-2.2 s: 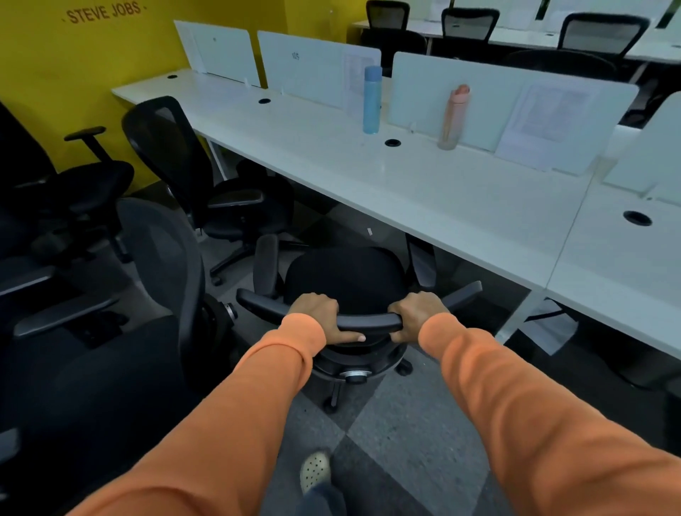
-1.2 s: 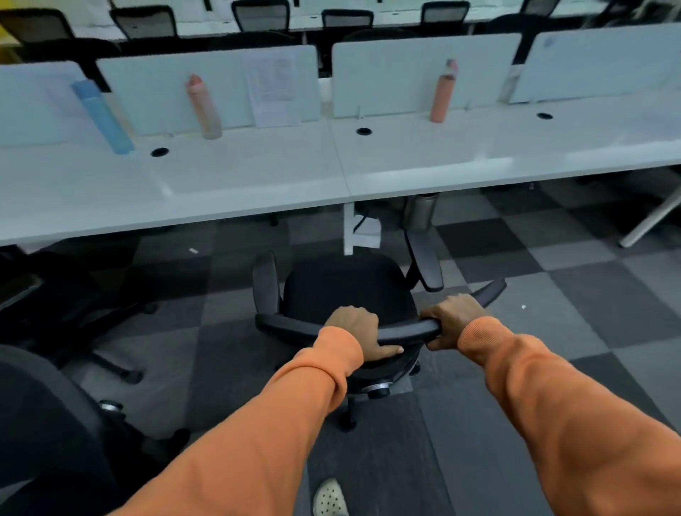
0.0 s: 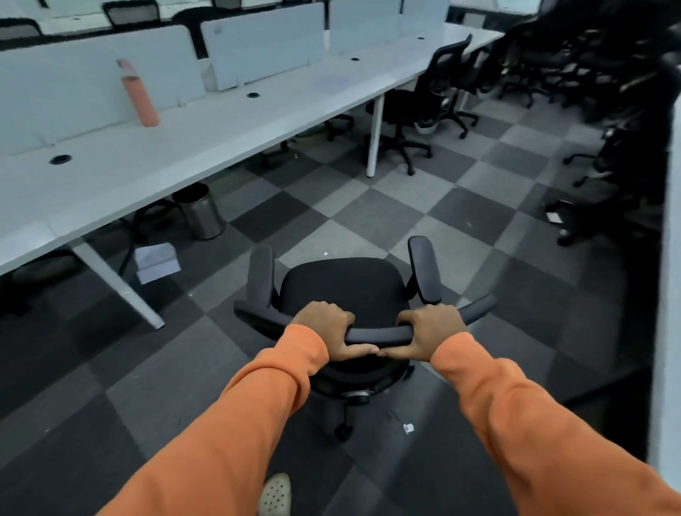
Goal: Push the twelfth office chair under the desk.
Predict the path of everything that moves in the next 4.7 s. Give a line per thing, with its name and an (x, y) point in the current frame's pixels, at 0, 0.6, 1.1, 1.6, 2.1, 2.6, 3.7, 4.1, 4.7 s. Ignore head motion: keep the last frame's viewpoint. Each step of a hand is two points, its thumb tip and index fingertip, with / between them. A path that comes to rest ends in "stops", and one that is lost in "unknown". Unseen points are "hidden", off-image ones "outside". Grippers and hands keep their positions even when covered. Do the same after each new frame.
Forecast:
black mesh-back office chair: (347, 319) (396, 267) (462, 234) (519, 210) (548, 176) (571, 161) (599, 137) (611, 138) (639, 153)
left hand: (380, 347)/(343, 328) (416, 289)/(388, 272) (478, 246)/(450, 230) (523, 211)/(501, 202) (553, 179)/(537, 176) (573, 163)/(562, 162) (613, 129)/(607, 133) (641, 133)/(632, 138) (667, 149)/(655, 143)
right hand: (379, 350)/(404, 327) (412, 292)/(442, 288) (474, 249)/(499, 251) (518, 213)/(542, 224) (548, 182)/(571, 197) (569, 160)/(590, 182) (583, 126)/(592, 150) (605, 126)/(611, 146) (640, 145)/(650, 170)

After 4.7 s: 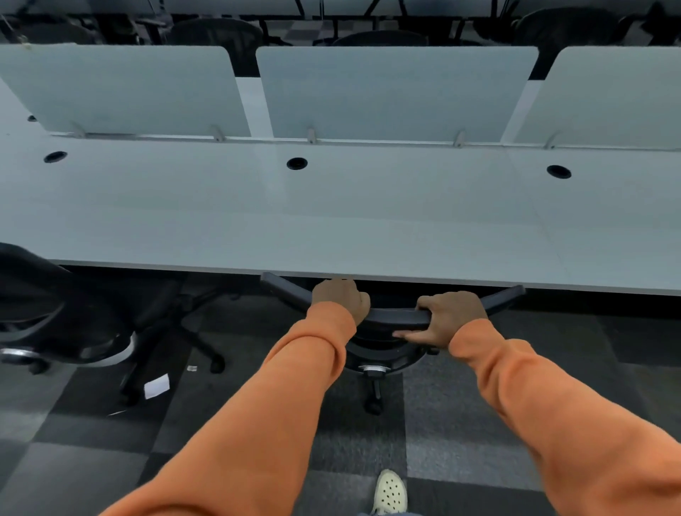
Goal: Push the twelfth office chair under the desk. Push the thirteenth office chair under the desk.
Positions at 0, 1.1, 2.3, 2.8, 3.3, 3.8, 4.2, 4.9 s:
black mesh-back office chair: (381, 330) (348, 327) hidden hidden hidden hidden hidden hidden
left hand: (353, 292)/(344, 308) (518, 424)/(539, 399) unknown
right hand: (394, 333)/(422, 313) (530, 446)/(573, 423) unknown

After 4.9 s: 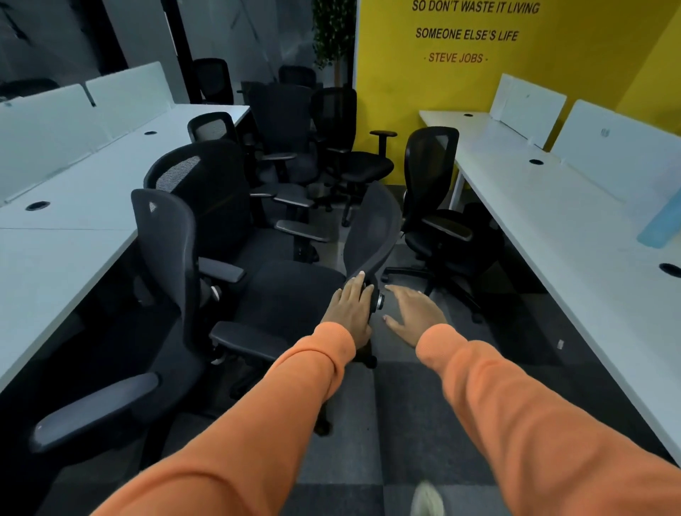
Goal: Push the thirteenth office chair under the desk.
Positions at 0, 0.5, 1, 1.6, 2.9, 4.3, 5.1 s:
black mesh-back office chair: (319, 298) (323, 285) (321, 291) (329, 308) (329, 404) outside outside
left hand: (366, 320)/(367, 279) (390, 260)/(379, 244) (387, 268)/(379, 263) (386, 326)/(375, 317) outside unknown
right hand: (386, 312)/(389, 282) (405, 258)/(390, 229) (401, 253)/(387, 247) (421, 289)/(401, 281) (478, 436)/(439, 435) outside outside

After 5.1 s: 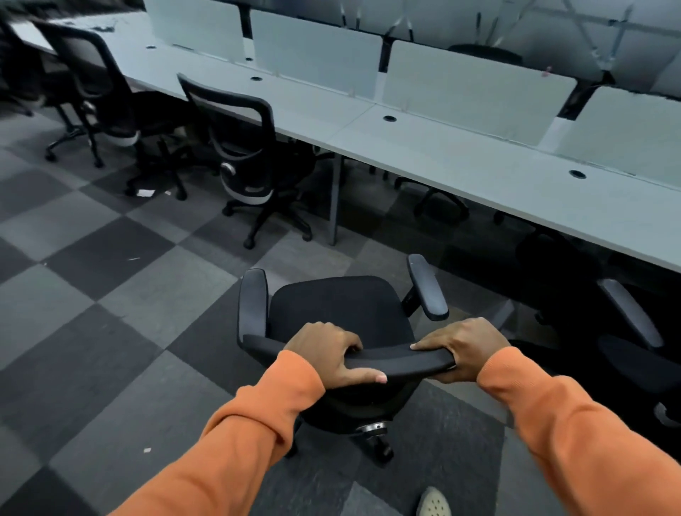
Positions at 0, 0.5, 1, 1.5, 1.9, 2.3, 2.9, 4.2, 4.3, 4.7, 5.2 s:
black mesh-back office chair: (349, 346) (380, 344) (423, 363) (418, 348) (403, 314) (365, 303) (235, 313) outside outside outside outside
left hand: (384, 377)/(360, 346) (428, 366)/(377, 358) (470, 372)/(423, 387) (468, 338)/(426, 365) (439, 302)/(401, 332) (387, 296)/(341, 315) (261, 299)/(215, 320) outside outside outside outside
right hand: (431, 375)/(412, 349) (439, 353)/(407, 322) (470, 364)/(433, 329) (466, 328)/(432, 310) (432, 296)/(398, 285) (385, 292)/(350, 281) (267, 293)/(237, 281) outside outside outside outside

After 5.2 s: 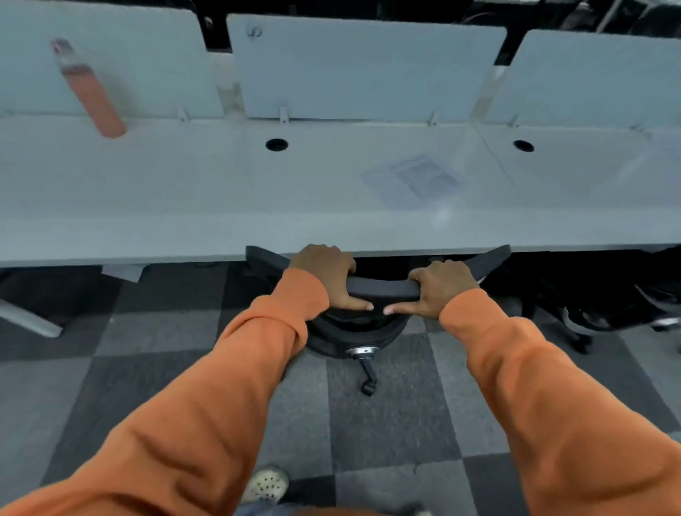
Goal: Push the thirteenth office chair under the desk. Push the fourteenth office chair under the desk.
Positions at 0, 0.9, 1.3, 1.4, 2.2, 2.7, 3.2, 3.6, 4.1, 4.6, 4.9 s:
black mesh-back office chair: (362, 306) (445, 285) (452, 284) (458, 286) (449, 293) (449, 293) hidden hidden hidden hidden hidden
left hand: (373, 309)/(351, 275) (449, 287)/(410, 265) (440, 254)/(407, 266) (431, 251)/(403, 268) (335, 325)/(309, 291) outside outside outside outside unknown
right hand: (384, 315)/(413, 288) (461, 289)/(478, 266) (459, 287)/(471, 263) (461, 287)/(471, 265) (336, 310)/(321, 283) outside outside outside outside unknown

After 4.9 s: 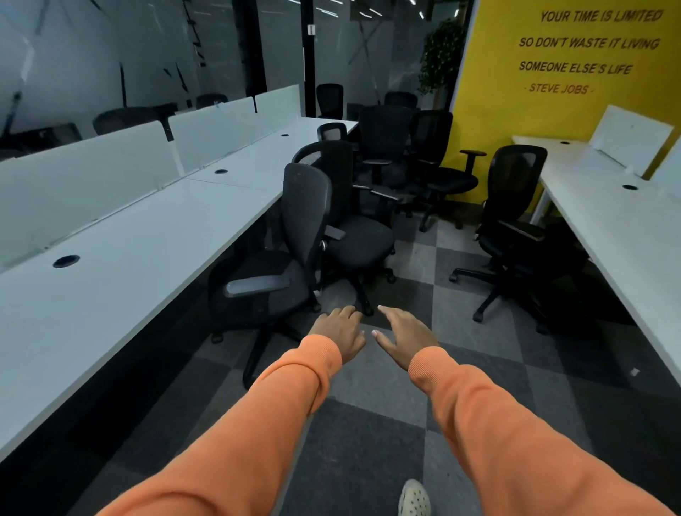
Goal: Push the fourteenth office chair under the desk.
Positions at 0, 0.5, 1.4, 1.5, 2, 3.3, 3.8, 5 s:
black office chair with grey armrests: (279, 264) (279, 264) (279, 264) (279, 264) (291, 251) (284, 287) (292, 317) (313, 376)
left hand: (362, 328)/(358, 310) (370, 243)/(363, 235) (320, 202)/(308, 183) (321, 202)/(310, 186) (337, 191)/(321, 188) (353, 223)/(340, 230) (387, 240)/(377, 249) (429, 286)/(428, 308)
right hand: (374, 326)/(381, 302) (372, 246)/(371, 233) (327, 196)/(319, 185) (327, 192)/(316, 184) (329, 185)/(316, 182) (351, 214)/(341, 213) (381, 233)/(363, 234) (426, 269)/(405, 265)

